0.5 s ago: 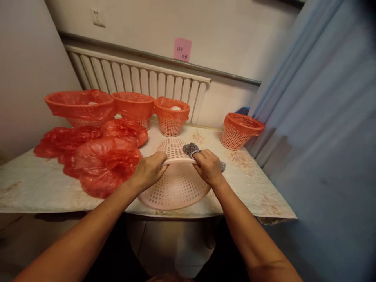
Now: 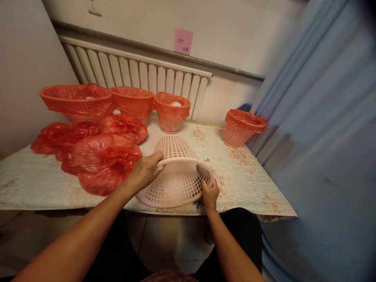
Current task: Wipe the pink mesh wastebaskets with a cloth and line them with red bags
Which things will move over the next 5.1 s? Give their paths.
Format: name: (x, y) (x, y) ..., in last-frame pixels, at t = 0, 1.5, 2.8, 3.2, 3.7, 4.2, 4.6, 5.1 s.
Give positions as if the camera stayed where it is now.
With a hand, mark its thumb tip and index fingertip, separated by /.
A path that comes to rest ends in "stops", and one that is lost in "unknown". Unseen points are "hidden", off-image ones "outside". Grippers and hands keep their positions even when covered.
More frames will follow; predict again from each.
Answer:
pink mesh wastebasket: (175, 172) (170, 175) (171, 175) (166, 176) (169, 174) (170, 175) (173, 179) (181, 168)
gray cleaning cloth: (203, 192) (207, 170) (202, 154) (200, 167) (204, 163) (202, 167) (213, 195) (205, 199)
left hand: (162, 164)/(159, 166) (146, 170)/(142, 171) (148, 170)/(148, 167) (144, 173)/(146, 169) (142, 170)/(143, 167) (143, 174)/(146, 167) (143, 181)/(148, 173) (163, 189)/(159, 177)
right hand: (204, 179)/(205, 179) (203, 172)/(203, 172) (197, 163)/(198, 163) (198, 176)/(198, 176) (202, 170)/(202, 170) (200, 176)/(201, 175) (206, 193)/(215, 187) (214, 182)/(217, 178)

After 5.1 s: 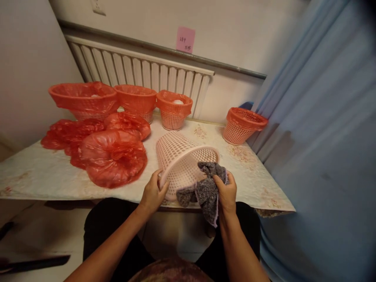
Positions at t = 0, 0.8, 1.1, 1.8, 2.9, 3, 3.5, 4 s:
gray cleaning cloth: (206, 190) (174, 185) (170, 200) (169, 203) (174, 191) (176, 190) (168, 197) (194, 172)
left hand: (166, 181)/(163, 171) (168, 187)/(170, 188) (167, 185)/(168, 188) (167, 179)/(168, 183) (169, 181)/(167, 187) (170, 180)/(168, 186) (165, 186)/(162, 192) (165, 186)/(162, 192)
right hand: (214, 175)/(218, 172) (179, 167)/(182, 157) (175, 192)/(165, 183) (168, 184)/(167, 170) (177, 201)/(174, 191) (180, 202)/(176, 192) (170, 199)/(166, 189) (209, 170)/(205, 160)

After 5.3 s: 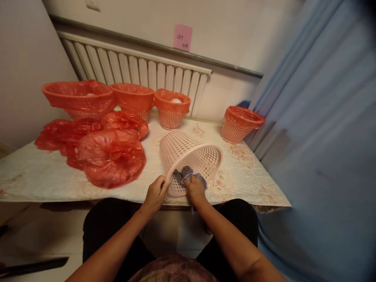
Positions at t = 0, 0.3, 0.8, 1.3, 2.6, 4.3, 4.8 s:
pink mesh wastebasket: (189, 160) (190, 159) (193, 162) (196, 163) (201, 169) (195, 175) (195, 182)
gray cleaning cloth: (188, 177) (178, 186) (187, 178) (178, 179) (191, 182) hidden hidden
left hand: (169, 182)/(168, 187) (172, 190)/(172, 190) (168, 178)/(166, 180) (166, 183)/(166, 184) (172, 192)/(171, 190) (174, 190)/(173, 192) (171, 195)/(169, 199)
right hand: (189, 185)/(185, 182) (178, 184)/(175, 178) (191, 187)/(187, 183) (175, 188)/(172, 180) (190, 190)/(186, 183) unknown

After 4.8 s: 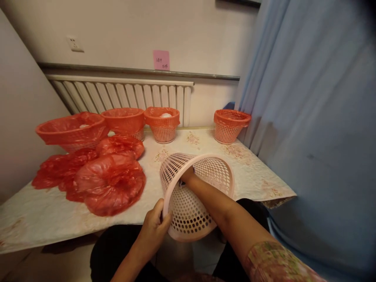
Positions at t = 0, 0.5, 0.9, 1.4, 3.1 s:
pink mesh wastebasket: (194, 192) (192, 186) stops
gray cleaning cloth: hidden (175, 177) (181, 170) hidden (178, 175)
left hand: (172, 210)/(171, 214) (167, 199)/(168, 195) (165, 202)/(168, 196) (164, 200)/(166, 191) (163, 201)/(166, 196)

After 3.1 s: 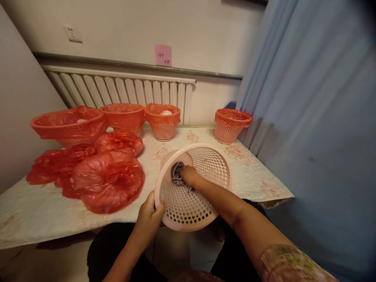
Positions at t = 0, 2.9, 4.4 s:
pink mesh wastebasket: (192, 185) (176, 180) (193, 176)
gray cleaning cloth: (178, 174) (248, 186) (214, 153)
left hand: (164, 201)/(166, 196) (143, 175)/(139, 170) (178, 182)/(178, 189)
right hand: (184, 172)/(184, 172) (259, 180)/(260, 170) (209, 157)/(206, 153)

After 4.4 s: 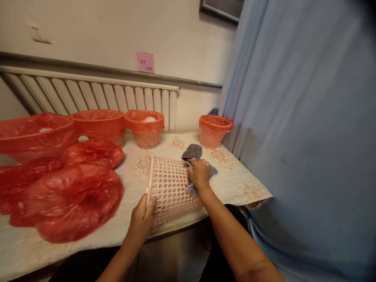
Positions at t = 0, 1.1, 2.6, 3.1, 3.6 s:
pink mesh wastebasket: (172, 189) (167, 186) (165, 187) (167, 183) (152, 172)
gray cleaning cloth: (196, 161) hidden (203, 186) (206, 203) (215, 177)
left hand: (155, 198)/(156, 205) (146, 199)/(143, 201) (141, 203)/(138, 206) (143, 198)/(142, 202) (153, 193)/(155, 197)

